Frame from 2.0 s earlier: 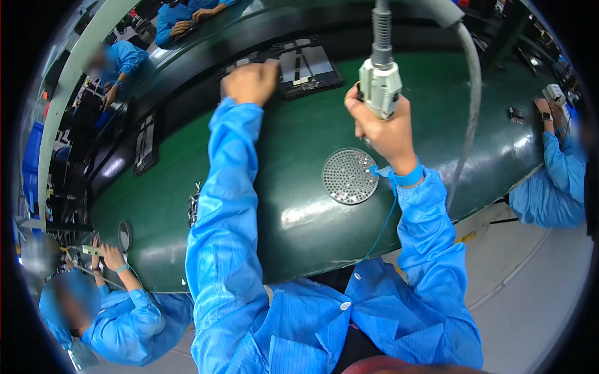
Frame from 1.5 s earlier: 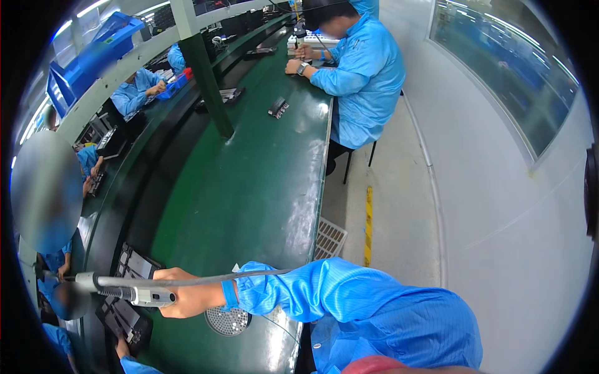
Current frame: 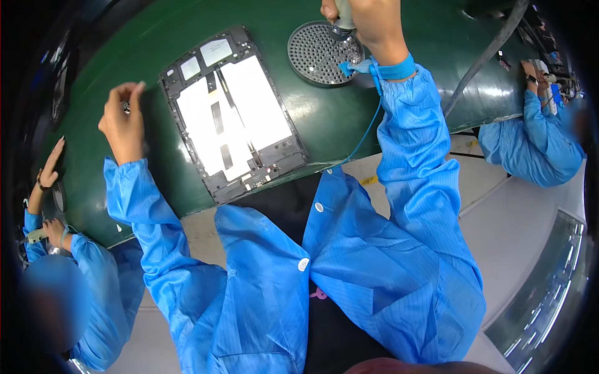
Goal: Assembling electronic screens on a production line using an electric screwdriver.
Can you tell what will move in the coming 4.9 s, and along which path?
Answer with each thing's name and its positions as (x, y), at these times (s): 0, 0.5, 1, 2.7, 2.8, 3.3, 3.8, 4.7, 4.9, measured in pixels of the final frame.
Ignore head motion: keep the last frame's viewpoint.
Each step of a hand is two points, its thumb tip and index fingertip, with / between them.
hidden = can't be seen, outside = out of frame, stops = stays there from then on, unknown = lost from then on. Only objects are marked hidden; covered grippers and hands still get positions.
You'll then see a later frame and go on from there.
white corded electric screwdriver: (344, 17) (342, 17) (329, 24) (162, 77) (174, 45) outside (160, 56) (155, 67) (152, 62)
black-framed tablet screen panel: (234, 114) (248, 119) (246, 115) (253, 128) (256, 124) (261, 119) (249, 127) stops
small metal bracket: (139, 86) (170, 42) (179, 32) (191, 72) (195, 66) (193, 67) (181, 71) (175, 70) (172, 68)
left hand: (140, 87)/(134, 87) (169, 46)/(168, 47) (168, 45)/(168, 39) (181, 81)/(185, 73) (185, 76)/(188, 69) (187, 74)/(185, 71) (170, 75)/(173, 65) (164, 77)/(185, 66) (158, 75)/(180, 65)
right hand: outside outside outside (120, 22)/(118, 35) (139, 12)/(140, 29) outside/(150, 7) outside/(115, 10) unknown

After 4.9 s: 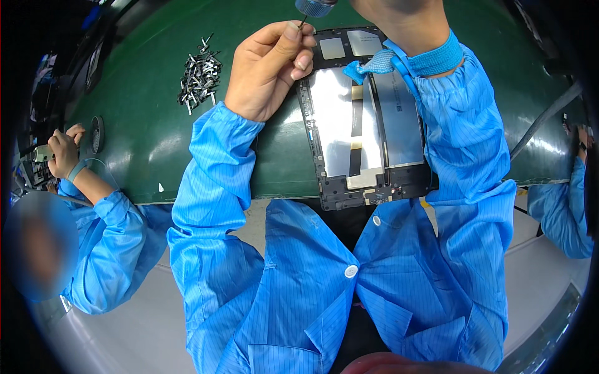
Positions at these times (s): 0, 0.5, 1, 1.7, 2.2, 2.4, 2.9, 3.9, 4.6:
white corded electric screwdriver: (315, 7) (318, 1) (293, 18) (293, 30) (287, 30) (289, 28) (291, 26) (286, 22) (287, 23)
left hand: (284, 27)/(309, 27) (243, 9)/(278, 14) (281, 33)/(284, 30) (286, 32)/(290, 34) (284, 30)/(287, 34) (283, 31)/(286, 35) (285, 29)/(289, 34) (287, 30)/(293, 32) (288, 30)/(294, 31)

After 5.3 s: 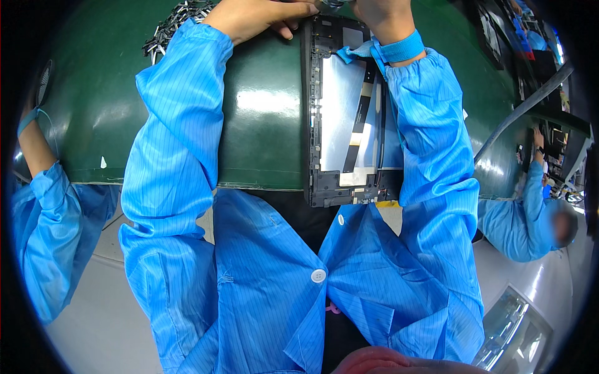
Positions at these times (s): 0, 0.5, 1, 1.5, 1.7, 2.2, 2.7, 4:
white corded electric screwdriver: (334, 4) outside outside outside outside outside outside outside
left hand: (309, 9)/(311, 12) (305, 8)/(303, 5) outside outside outside outside/(339, 5) outside/(334, 0) outside

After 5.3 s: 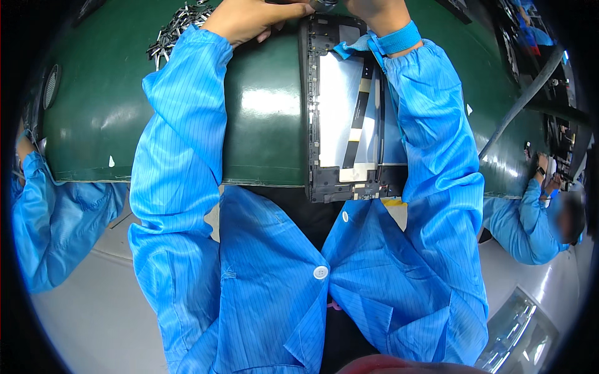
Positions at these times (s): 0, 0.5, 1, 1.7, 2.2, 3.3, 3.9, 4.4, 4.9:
white corded electric screwdriver: (324, 5) (321, 7) (321, 7) outside (559, 72) (518, 96) (502, 91) (529, 88) (495, 88)
black-framed tablet screen panel: (356, 109) (356, 109) (354, 111) (357, 108) (380, 63) outside hidden hidden hidden
black-framed tablet screen panel: hidden hidden hidden outside outside outside (372, 39) (373, 108) (373, 108)
left hand: (303, 8)/(302, 12) (302, 10)/(302, 12) (301, 9)/(300, 12) (342, 182)/(367, 132) (261, 112)/(317, 82) outside (282, 25)/(273, 9) (288, 93)/(275, 64) (307, 45)/(318, 17)
right hand: outside outside outside outside (543, 44)/(537, 37) (533, 61)/(533, 44) (519, 62)/(511, 56) (519, 64)/(507, 61) (514, 57)/(508, 54)

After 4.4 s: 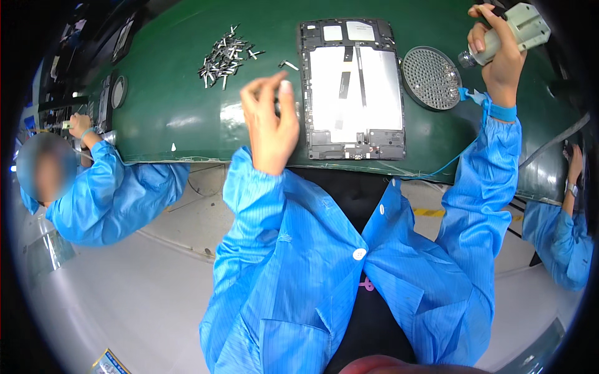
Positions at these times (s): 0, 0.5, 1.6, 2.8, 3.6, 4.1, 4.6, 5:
white corded electric screwdriver: (513, 34) (479, 48) (471, 56) (440, 73) (473, 53) (320, 41) (304, 46) (307, 49)
black-framed tablet screen panel: (351, 90) (351, 90) (351, 90) (338, 99) (350, 105) (359, 126) stops
small metal bracket: (398, 60) (398, 60) (391, 56) outside (313, 15) (321, 49) (317, 48) hidden
left hand: (289, 90)/(277, 70) (294, 52)/(296, 29) (380, 55)/(380, 45) outside (301, 18)/(305, 15) (315, 52)/(316, 42) (301, 51)/(306, 47) (310, 50)/(313, 47)
right hand: (490, 11)/(479, 14) (483, 6)/(477, 6) (471, 1)/(465, 7) (446, 30)/(428, 39) (475, 19)/(446, 17) outside outside outside

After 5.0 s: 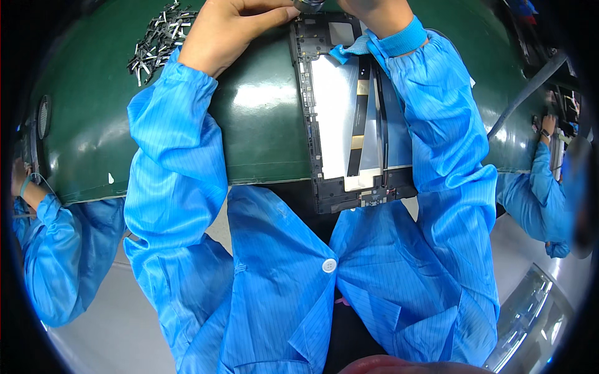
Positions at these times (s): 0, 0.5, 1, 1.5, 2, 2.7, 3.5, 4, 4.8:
white corded electric screwdriver: (310, 5) (314, 5) (317, 5) outside hidden (528, 31) outside outside (508, 8)
black-framed tablet screen panel: (354, 112) (358, 111) (359, 112) (348, 116) outside hidden hidden hidden hidden
black-framed tablet screen panel: hidden hidden hidden hidden outside outside outside outside (324, 67)
left hand: (288, 14)/(290, 11) (290, 12)/(293, 12) (284, 10)/(288, 5) (352, 201)/(357, 149) (192, 55)/outside unknown

